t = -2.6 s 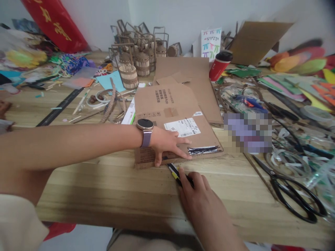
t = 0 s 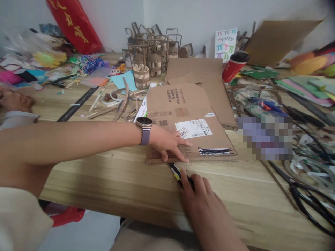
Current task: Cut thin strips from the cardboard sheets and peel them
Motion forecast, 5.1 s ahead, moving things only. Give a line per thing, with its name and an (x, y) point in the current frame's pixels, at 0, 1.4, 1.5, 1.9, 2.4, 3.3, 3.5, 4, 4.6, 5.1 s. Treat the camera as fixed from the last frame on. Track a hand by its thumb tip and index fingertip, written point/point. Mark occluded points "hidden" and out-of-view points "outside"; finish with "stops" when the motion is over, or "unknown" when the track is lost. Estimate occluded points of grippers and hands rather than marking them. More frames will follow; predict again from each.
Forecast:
yellow and black utility knife: (178, 176) (170, 174) (164, 180) (185, 195) (204, 134) (216, 135) stops
thin brown cardboard strip: hidden (192, 161) (192, 161) (193, 160) (204, 176) (208, 144) (206, 138) (200, 136) (189, 136) (189, 134)
left hand: (166, 161)/(184, 164) (170, 160)/(185, 164) (170, 161)/(185, 164) (170, 160)/(178, 155) (158, 162)/(160, 165) (193, 167)/(192, 175) (206, 171)/(203, 180) (202, 162)/(199, 171) (193, 158)/(191, 164) (194, 157)/(189, 159)
right hand: (193, 190)/(180, 169) (181, 187)/(171, 170) (178, 190)/(168, 172) (200, 201)/(186, 183) (207, 140)/(201, 130) (207, 133)/(205, 135) (203, 127)/(204, 129) (205, 133)/(201, 135) (192, 169)/(191, 171) (196, 164)/(192, 168)

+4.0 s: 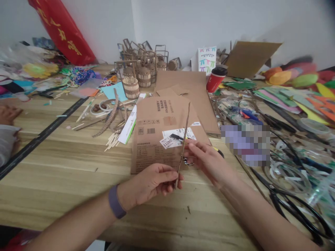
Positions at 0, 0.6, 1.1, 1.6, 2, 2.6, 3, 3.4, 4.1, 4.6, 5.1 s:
thin brown cardboard strip: (183, 146) (173, 147) (174, 145) (171, 142) (173, 134) (178, 127) (173, 138) (168, 139) (174, 138) stops
left hand: (182, 174)/(182, 182) (176, 170)/(175, 176) (177, 168)/(174, 170) (179, 178)/(176, 182) (191, 159)/(189, 166) (199, 136)/(196, 148) (185, 162)/(186, 163) (180, 166)/(184, 165) (178, 167)/(175, 153) (175, 171)/(178, 154) (171, 172)/(181, 159)
right hand: (187, 144)/(185, 145) (176, 181)/(175, 183) (179, 175)/(175, 180) (175, 168)/(174, 165) (183, 149)/(183, 150) (190, 136)/(196, 142) (181, 164)/(180, 151) (179, 177)/(174, 157) (182, 172)/(179, 169) (182, 170)/(179, 168) (182, 173)/(180, 173)

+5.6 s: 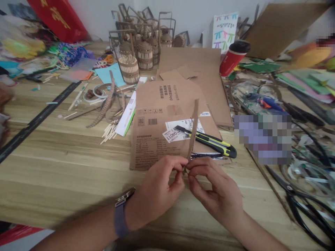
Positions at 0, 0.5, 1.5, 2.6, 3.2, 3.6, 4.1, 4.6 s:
left hand: (176, 173)/(187, 163) (180, 170)/(183, 160) (184, 169)/(189, 176) (182, 165)/(191, 168) (179, 165)/(185, 171) (180, 163)/(188, 168) (181, 165)/(186, 171) (177, 165)/(182, 173)
right hand: (192, 173)/(190, 178) (196, 169)/(197, 174) (192, 172)/(191, 180) (193, 171)/(191, 177) (196, 171)/(194, 176) (194, 173)/(189, 180) (202, 167)/(202, 175) (201, 169)/(201, 177)

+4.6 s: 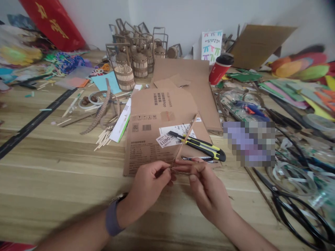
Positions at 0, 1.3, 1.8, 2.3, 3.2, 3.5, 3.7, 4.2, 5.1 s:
thin brown cardboard strip: (183, 144) (180, 145) (180, 143) (178, 148) (179, 151) (179, 151) (179, 151) (179, 154) (177, 155)
left hand: (169, 170)/(175, 177) (177, 170)/(184, 167) (178, 168)/(186, 162) (176, 168)/(184, 163) (178, 170)/(185, 170) (180, 172)/(187, 168) (178, 170)/(185, 168) (178, 170)/(184, 171) (176, 169)/(183, 169)
right hand: (191, 173)/(191, 180) (185, 173)/(182, 175) (180, 178)/(174, 174) (186, 166)/(184, 168) (185, 171)/(181, 170) (184, 172)/(180, 173) (180, 177)/(175, 177) (184, 169)/(179, 168) (182, 172)/(178, 171)

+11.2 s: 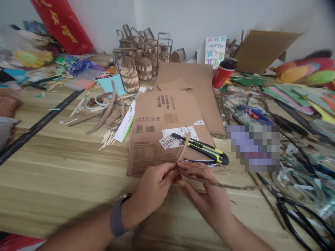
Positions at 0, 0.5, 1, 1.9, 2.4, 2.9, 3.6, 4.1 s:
thin brown cardboard strip: (178, 164) (179, 165) (180, 166) (178, 167) (179, 168) (180, 167) (180, 168) (181, 172)
left hand: (178, 170)/(186, 173) (180, 170)/(186, 174) (179, 170)/(187, 173) (174, 171)/(181, 180) (175, 171)/(183, 177) (176, 172)/(181, 178) (175, 172)/(179, 180) (178, 172)/(185, 179)
right hand: (183, 176)/(180, 171) (187, 175)/(181, 170) (187, 175)/(184, 172) (182, 178)/(179, 174) (185, 176)/(180, 172) (191, 170)/(186, 170) (192, 165)/(186, 170) (192, 176)/(185, 173)

